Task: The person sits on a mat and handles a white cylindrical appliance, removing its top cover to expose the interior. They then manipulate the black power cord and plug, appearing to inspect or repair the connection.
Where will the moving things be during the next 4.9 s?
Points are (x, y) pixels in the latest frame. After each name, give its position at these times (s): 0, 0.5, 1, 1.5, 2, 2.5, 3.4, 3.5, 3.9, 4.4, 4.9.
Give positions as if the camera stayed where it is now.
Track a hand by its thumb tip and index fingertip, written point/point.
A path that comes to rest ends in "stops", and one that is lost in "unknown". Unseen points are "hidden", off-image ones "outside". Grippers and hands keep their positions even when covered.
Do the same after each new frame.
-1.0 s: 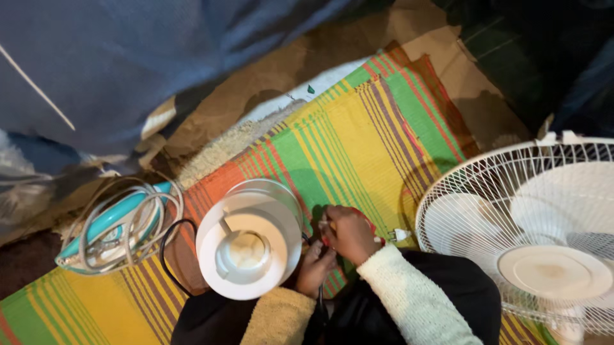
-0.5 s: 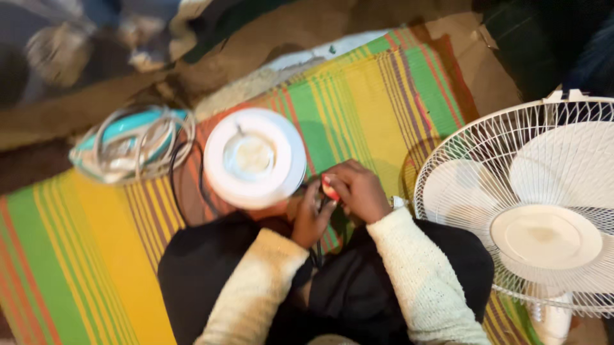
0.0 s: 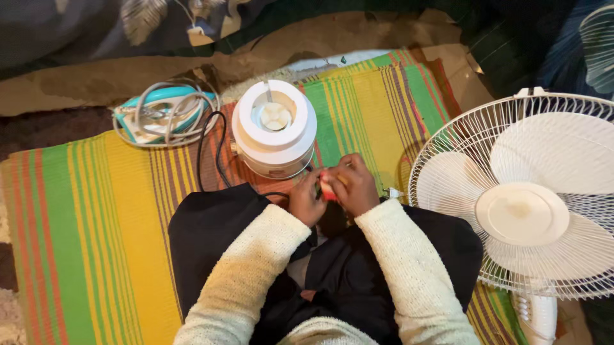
black power cord with plug: (318, 190) (320, 185) (316, 203) (316, 193) (363, 162) (354, 128) (351, 131) (344, 134) (313, 153) (317, 160) (314, 166)
red patterned cloth: (328, 189) (338, 185) (324, 201) (325, 176) (365, 145) (366, 161) (338, 147) (334, 149) (333, 143) stops
left hand: (326, 189)/(323, 167) (327, 195)/(315, 178) (334, 204)/(322, 181) (332, 190)/(318, 166) (345, 196)/(345, 188) (336, 183)/(341, 177) (343, 191)/(344, 184) (338, 183)/(337, 180) (323, 170)/(322, 157) (312, 166)/(317, 155) (320, 175)/(316, 157)
right hand: (326, 178)/(330, 172) (344, 167)/(346, 164) (328, 184)/(333, 178) (316, 175)/(329, 168) (393, 125)/(397, 127) (389, 146)/(378, 150) (356, 148)/(352, 144) (349, 149)/(346, 147) (326, 167)/(323, 164) (328, 168)/(331, 165) (326, 172)/(326, 163)

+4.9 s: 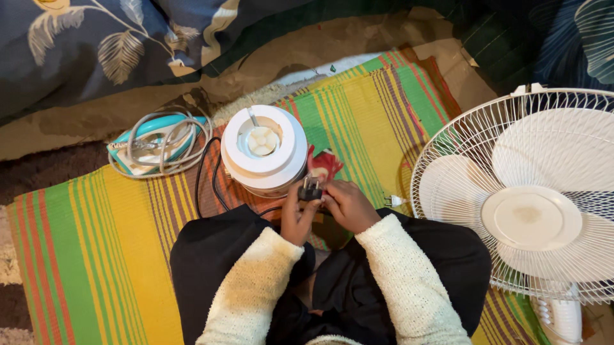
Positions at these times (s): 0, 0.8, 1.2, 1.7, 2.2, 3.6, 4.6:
black power cord with plug: (310, 191) (259, 199) (198, 223) (196, 229) (139, 240) (202, 174) (204, 177)
red patterned cloth: (324, 166) (323, 170) (342, 173) (399, 183) (341, 194) (314, 197) (381, 170)
left hand: (317, 200)/(312, 181) (265, 201)/(253, 191) (202, 237)/(189, 216) (195, 244)/(188, 218) (115, 233)/(129, 221) (280, 202)/(284, 201) (192, 206)/(199, 204)
right hand: (323, 197)/(322, 187) (329, 184)/(331, 179) (361, 173)/(360, 167) (426, 170)/(427, 171) (354, 184)/(354, 179) (318, 205)/(320, 197) (408, 168)/(409, 167)

